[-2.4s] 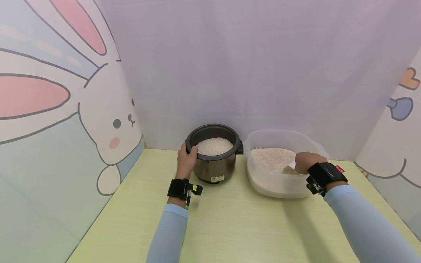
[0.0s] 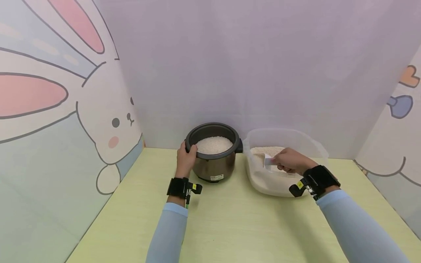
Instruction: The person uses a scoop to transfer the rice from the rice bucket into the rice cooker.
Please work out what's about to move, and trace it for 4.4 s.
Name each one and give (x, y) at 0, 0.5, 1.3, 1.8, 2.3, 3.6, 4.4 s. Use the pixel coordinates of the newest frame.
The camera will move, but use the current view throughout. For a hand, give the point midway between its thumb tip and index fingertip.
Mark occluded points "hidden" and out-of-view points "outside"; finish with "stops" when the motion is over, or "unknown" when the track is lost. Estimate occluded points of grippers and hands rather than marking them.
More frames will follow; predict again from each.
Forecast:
white plastic rice scoop: (266, 160) (265, 156) (274, 138) (268, 129) (248, 126) (234, 121) (228, 121)
right hand: (274, 163) (277, 157) (286, 142) (279, 135) (259, 135) (239, 131) (234, 133)

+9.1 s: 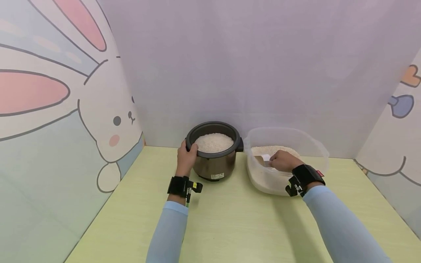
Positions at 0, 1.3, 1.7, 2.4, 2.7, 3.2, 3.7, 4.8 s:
white plastic rice scoop: (264, 159) (265, 156) (264, 156) (263, 152) (264, 149) (268, 138) (273, 133) (248, 123)
right hand: (273, 166) (273, 157) (274, 157) (276, 153) (278, 150) (281, 146) (284, 141) (255, 134)

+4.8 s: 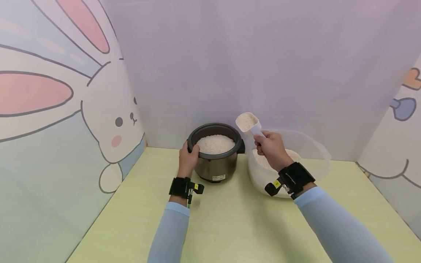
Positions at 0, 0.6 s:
white plastic rice scoop: (249, 124) (239, 122)
right hand: (257, 135) (246, 133)

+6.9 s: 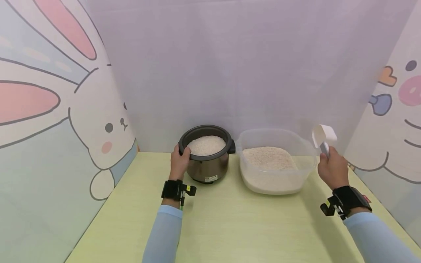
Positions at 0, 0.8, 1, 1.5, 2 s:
white plastic rice scoop: (324, 137) (315, 161) (312, 164) (312, 168) (313, 169)
right hand: (326, 151) (318, 170) (315, 174) (316, 181) (317, 187)

